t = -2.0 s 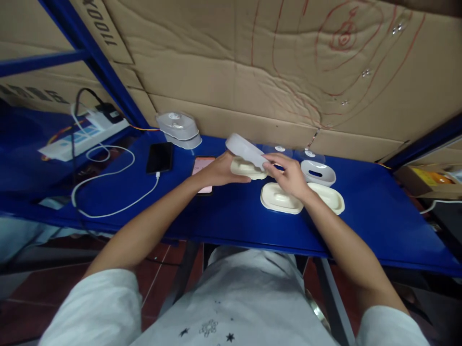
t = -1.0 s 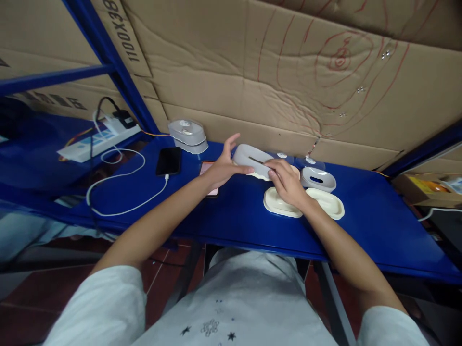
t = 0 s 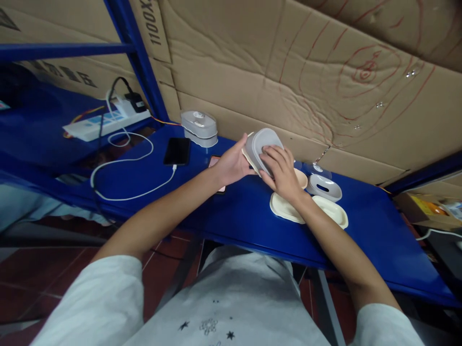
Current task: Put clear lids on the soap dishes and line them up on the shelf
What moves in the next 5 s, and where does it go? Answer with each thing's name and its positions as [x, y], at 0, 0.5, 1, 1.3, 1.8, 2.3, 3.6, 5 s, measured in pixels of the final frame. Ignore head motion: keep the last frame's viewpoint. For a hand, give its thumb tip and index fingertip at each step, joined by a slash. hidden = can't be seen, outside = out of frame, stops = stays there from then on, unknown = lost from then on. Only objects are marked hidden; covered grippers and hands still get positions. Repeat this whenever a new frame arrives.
grey slotted soap dish tray: [266, 149] [240, 129] [243, 137] [246, 144] [234, 140] [251, 157] [253, 150] [256, 151]
peach slotted soap dish tray: [300, 179] [300, 179] [300, 179] [300, 179] [300, 179] [300, 179] [300, 179] [287, 170]
clear oval lid: hidden hidden hidden hidden [258, 155] [251, 154] [253, 147] [256, 147]
cream oval soap dish base: [250, 154] [238, 134] [243, 139] [247, 146] [234, 142] hidden hidden hidden
cream oval soap dish base: [288, 209] [288, 209] [288, 209] [288, 209] [288, 209] [288, 209] [288, 209] [265, 185]
left hand: [252, 132]/[268, 140] [227, 117]/[238, 123] [228, 116]/[244, 127] [236, 131]/[237, 132] [221, 123]/[223, 126] [240, 137]/[248, 144] [251, 148]/[249, 143] [257, 172]/[261, 165]
right hand: [260, 171]/[256, 156] [245, 142]/[234, 132] [254, 154]/[241, 141] [262, 151]/[251, 142] [254, 162]/[257, 153] [259, 169]/[256, 149] [257, 164]/[253, 145] [286, 181]/[282, 175]

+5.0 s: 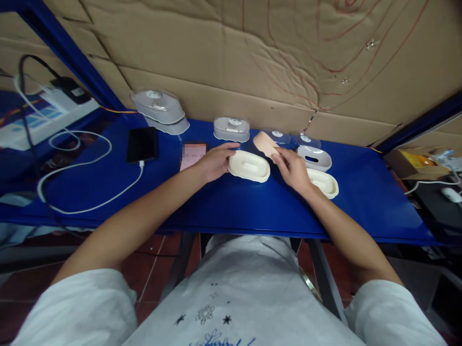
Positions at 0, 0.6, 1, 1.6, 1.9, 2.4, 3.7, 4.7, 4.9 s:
peach slotted soap dish tray: [267, 146] [250, 166] [254, 173] [245, 161] [245, 163] [258, 142] [264, 135] stops
grey slotted soap dish tray: [314, 159] [314, 159] [314, 159] [314, 159] [314, 159] [314, 159] [315, 158] [262, 168] [262, 166]
clear oval lid: [276, 136] [269, 139] [272, 145] [247, 157] [247, 159] [259, 138] [265, 131] stops
cream oval soap dish base: [249, 166] [251, 168] [254, 175] hidden hidden hidden hidden hidden hidden
cream oval soap dish base: [323, 184] [323, 184] [323, 184] [323, 184] [323, 184] [323, 184] [256, 162] [252, 180] [252, 177]
left hand: [237, 154]/[241, 146] [242, 156]/[244, 147] [246, 159]/[247, 153] [241, 143]/[249, 147] [240, 142]/[249, 147] [242, 146]/[247, 144] [244, 149]/[254, 153] [256, 152]/[262, 157] [254, 151]/[259, 154]
right hand: [270, 159]/[266, 153] [272, 149]/[272, 134] [269, 154]/[272, 138] [247, 177]/[248, 151] [245, 179]/[245, 150] [256, 152]/[260, 134] [308, 162]/[306, 159] [260, 190]/[251, 169] [266, 182]/[257, 163]

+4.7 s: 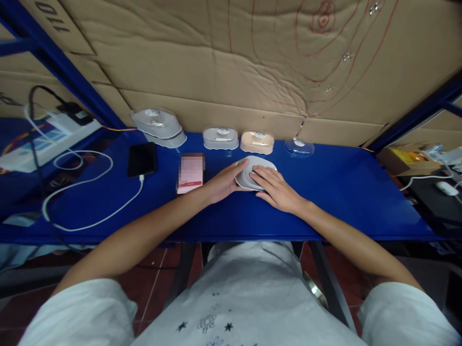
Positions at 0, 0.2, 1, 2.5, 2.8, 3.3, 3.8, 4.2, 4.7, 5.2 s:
grey slotted soap dish tray: [220, 139] [220, 139] [220, 139] [220, 139] [220, 139] [220, 139] [232, 159] [246, 182] [242, 187] [248, 168]
grey slotted soap dish tray: [255, 174] [255, 172] [246, 168] [255, 175] [256, 176] [282, 162] [287, 151] [290, 145] stops
clear oval lid: [221, 135] [221, 135] [221, 135] [221, 135] [221, 135] [221, 135] [231, 155] [246, 162] [233, 158] [231, 155]
clear oval lid: [299, 147] [299, 147] [284, 160] [257, 172] [258, 173] [283, 158] [289, 147] [291, 141] stops
cream oval soap dish base: [247, 186] [246, 183] [248, 169] hidden hidden hidden hidden hidden hidden hidden
left hand: [250, 159]/[256, 163] [248, 159]/[254, 161] [230, 149]/[240, 154] [241, 156]/[254, 163] [248, 159]/[255, 164] [234, 159]/[230, 138] [231, 165]/[230, 150] [247, 173]/[246, 156] [236, 168]/[236, 152] [248, 167]/[245, 169]
right hand: [256, 195]/[247, 175] [262, 187]/[252, 169] [279, 168]/[281, 154] [256, 199]/[255, 164] [259, 197]/[256, 165] [283, 174]/[281, 155] [289, 158]/[290, 151] [275, 170]/[272, 159] [258, 201]/[249, 189] [260, 191]/[250, 171]

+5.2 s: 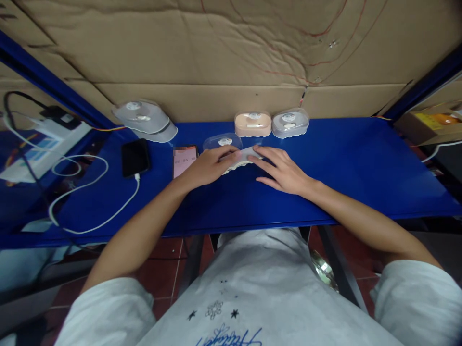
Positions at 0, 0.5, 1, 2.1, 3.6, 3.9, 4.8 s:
grey slotted soap dish tray: [242, 157] [245, 154] [228, 149] [248, 164] [245, 184] stops
clear oval lid: [222, 143] [222, 143] [222, 143] [222, 143] [248, 173] [247, 182] [246, 183]
cream oval soap dish base: [238, 166] [240, 181] [237, 191] [252, 179] hidden hidden hidden
left hand: [242, 155]/[240, 158] [240, 151]/[237, 164] [227, 162]/[228, 152] [245, 177]/[244, 174] [244, 203]/[256, 168] [240, 206]/[257, 159] [242, 200]/[257, 161]
right hand: [258, 180]/[245, 159] [263, 177]/[247, 170] [256, 193]/[253, 183] [256, 189]/[251, 159] [258, 182]/[249, 160] [255, 197]/[242, 176] [249, 201]/[236, 179]

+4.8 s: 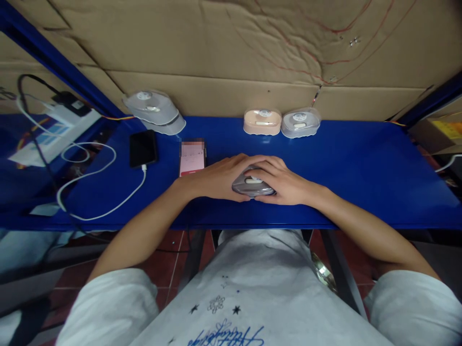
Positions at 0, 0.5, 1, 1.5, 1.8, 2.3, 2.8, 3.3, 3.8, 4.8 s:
grey slotted soap dish tray: [253, 183] [230, 139] [221, 127] stops
peach slotted soap dish tray: [262, 122] [262, 122] [268, 164] [275, 165] [272, 173] [271, 173] [275, 151] [266, 153] [269, 152] [257, 172]
clear oval lid: [254, 180] [229, 134] [221, 122] stops
clear oval lid: [263, 117] [263, 117] [270, 159] [267, 132] [259, 136] [263, 132] [263, 132] [263, 132] [263, 132] [258, 135]
cream oval soap dish base: hidden hidden hidden [275, 168] [272, 175] [270, 190] [271, 182] [268, 189] [258, 169] [257, 174]
left hand: [248, 197]/[266, 158] [224, 153]/[227, 127] [254, 173]/[256, 132] [259, 187]/[264, 166] [258, 189]/[265, 164] [257, 194]/[266, 158] [252, 201]/[261, 186] [254, 210]/[269, 179] [251, 186]/[253, 154] [247, 191]/[256, 152]
right hand: [255, 199]/[244, 175] [265, 151]/[261, 128] [267, 177]/[261, 147] [261, 147]/[259, 126] [259, 150]/[254, 133] [275, 184]/[267, 155] [275, 167]/[272, 159] [279, 161]/[269, 156] [278, 163]/[270, 157] [265, 149]/[260, 133]

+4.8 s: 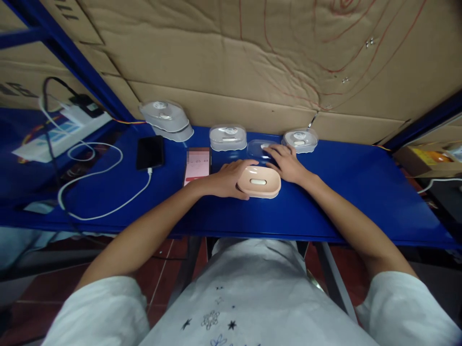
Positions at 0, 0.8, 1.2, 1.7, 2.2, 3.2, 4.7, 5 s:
peach slotted soap dish tray: [259, 182] [257, 167] [257, 169] [259, 170] [265, 145] stops
grey slotted soap dish tray: [300, 141] [300, 141] [300, 141] [300, 141] [300, 141] [287, 173] [293, 163] [293, 162]
clear oval lid: [262, 148] [258, 162] [258, 166] [259, 166] [266, 140] stops
clear oval lid: [300, 136] [300, 136] [300, 136] [300, 136] [300, 136] [291, 162] [309, 148] [309, 148]
left hand: [248, 199]/[259, 164] [253, 188]/[247, 143] [253, 188]/[253, 150] [253, 187]/[254, 152] [251, 174]/[251, 149] [261, 198]/[270, 170] [257, 204]/[266, 179] [257, 205]/[268, 175]
right hand: [267, 161]/[263, 146] [272, 175]/[267, 154] [267, 181]/[262, 159] [266, 183]/[262, 160] [278, 152]/[281, 131] [296, 172]/[290, 156] [291, 178]/[289, 166] [290, 177]/[288, 160]

